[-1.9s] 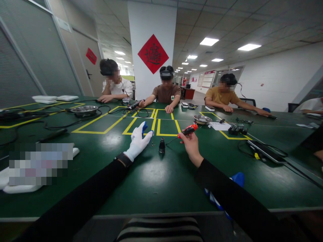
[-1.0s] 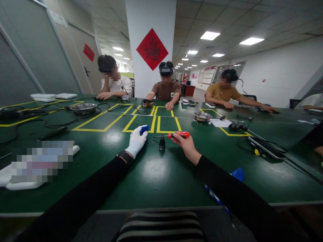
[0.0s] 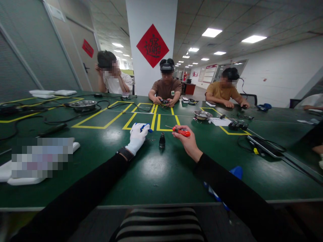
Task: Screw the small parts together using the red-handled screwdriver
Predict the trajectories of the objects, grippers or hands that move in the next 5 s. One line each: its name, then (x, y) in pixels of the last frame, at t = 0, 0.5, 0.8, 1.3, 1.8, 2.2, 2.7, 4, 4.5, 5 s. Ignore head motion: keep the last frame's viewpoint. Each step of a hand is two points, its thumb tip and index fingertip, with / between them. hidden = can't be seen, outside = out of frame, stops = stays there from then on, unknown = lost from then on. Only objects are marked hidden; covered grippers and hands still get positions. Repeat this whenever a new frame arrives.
red-handled screwdriver: (181, 132) (172, 141) (174, 141) (181, 141) (182, 133) (181, 134) (177, 139) (168, 136) stops
left hand: (148, 126)/(149, 130) (148, 125)/(153, 129) (161, 138)/(163, 140) (162, 140)/(166, 138) (153, 132)/(158, 135) (166, 141)/(162, 126) (165, 146)/(166, 137) (164, 146)/(164, 140) stops
right hand: (175, 134)/(178, 130) (167, 143)/(167, 141) (167, 140)/(166, 139) (165, 144)/(165, 144) (178, 132)/(178, 133) (182, 136)/(183, 137) (179, 139)/(180, 141) (165, 143)/(167, 145) stops

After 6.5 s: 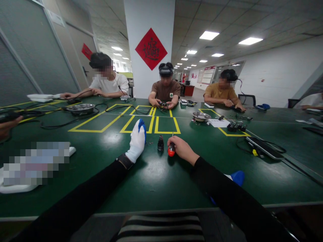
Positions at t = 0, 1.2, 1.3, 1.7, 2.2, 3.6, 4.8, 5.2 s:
red-handled screwdriver: (172, 147) (186, 131) (184, 133) (181, 133) (181, 133) (185, 130) stops
left hand: (143, 126)/(144, 119) (164, 148)/(165, 140) (164, 148)/(165, 140) (164, 148)/(165, 140) (164, 146)/(163, 144) (164, 145)/(164, 142) stops
right hand: (175, 145)/(168, 146) (176, 135)/(175, 134) (174, 136)/(173, 135) (173, 137)/(169, 138) (172, 137)/(170, 137) (174, 131)/(178, 129) (180, 131)/(184, 124) (181, 130)/(185, 125)

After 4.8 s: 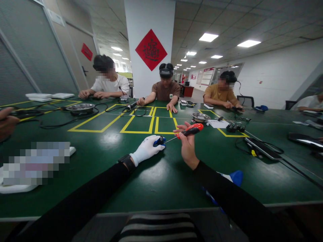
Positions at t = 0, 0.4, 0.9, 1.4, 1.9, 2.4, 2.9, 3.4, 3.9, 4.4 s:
right hand: (181, 132)/(185, 125) (182, 130)/(186, 126) (178, 132)/(181, 125) (179, 133)/(179, 126) (177, 131)/(178, 132) (176, 133)/(179, 124) (180, 132)/(180, 128) (174, 133)/(176, 131) (177, 132)/(179, 128) (173, 136)/(177, 134)

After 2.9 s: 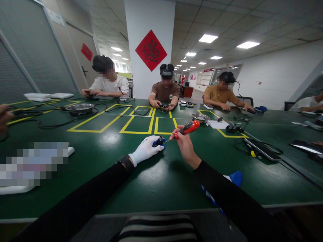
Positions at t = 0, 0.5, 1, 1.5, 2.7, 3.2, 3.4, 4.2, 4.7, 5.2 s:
red-handled screwdriver: (184, 130) (185, 132) (185, 131) (185, 136) (180, 134) (180, 134) (180, 133) (180, 133) (180, 133) (180, 136)
right hand: (179, 133)/(179, 128) (174, 134)/(175, 132) (177, 133)/(178, 129) (172, 136)/(176, 135) (171, 138)/(170, 136) stops

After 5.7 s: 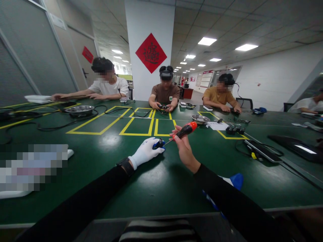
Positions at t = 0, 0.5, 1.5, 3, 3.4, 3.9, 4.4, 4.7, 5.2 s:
right hand: (176, 135)/(176, 129) (175, 136)/(176, 129) (174, 136)/(176, 130) (174, 136)/(175, 135) (176, 135)/(175, 129) (177, 135)/(177, 127) (176, 136)/(177, 130) (173, 138)/(173, 135) (171, 140)/(172, 139)

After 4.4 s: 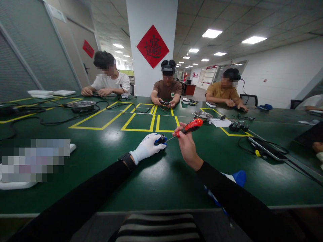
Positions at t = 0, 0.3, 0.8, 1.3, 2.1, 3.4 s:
red-handled screwdriver: (187, 128) (185, 130) (185, 134) (203, 132) (202, 131) (190, 131)
small black plastic part: (162, 140) (162, 140) (162, 140) (161, 139) (146, 125) hidden
left hand: (166, 145)/(163, 144) (166, 145)/(163, 144) (166, 146)/(163, 144) (167, 147)/(165, 136) (150, 126)/(147, 124) unknown
right hand: (179, 131)/(180, 126) (175, 133)/(175, 131) (173, 136)/(174, 135) (192, 128)/(191, 130) (194, 127)/(193, 130) (183, 131)/(183, 133)

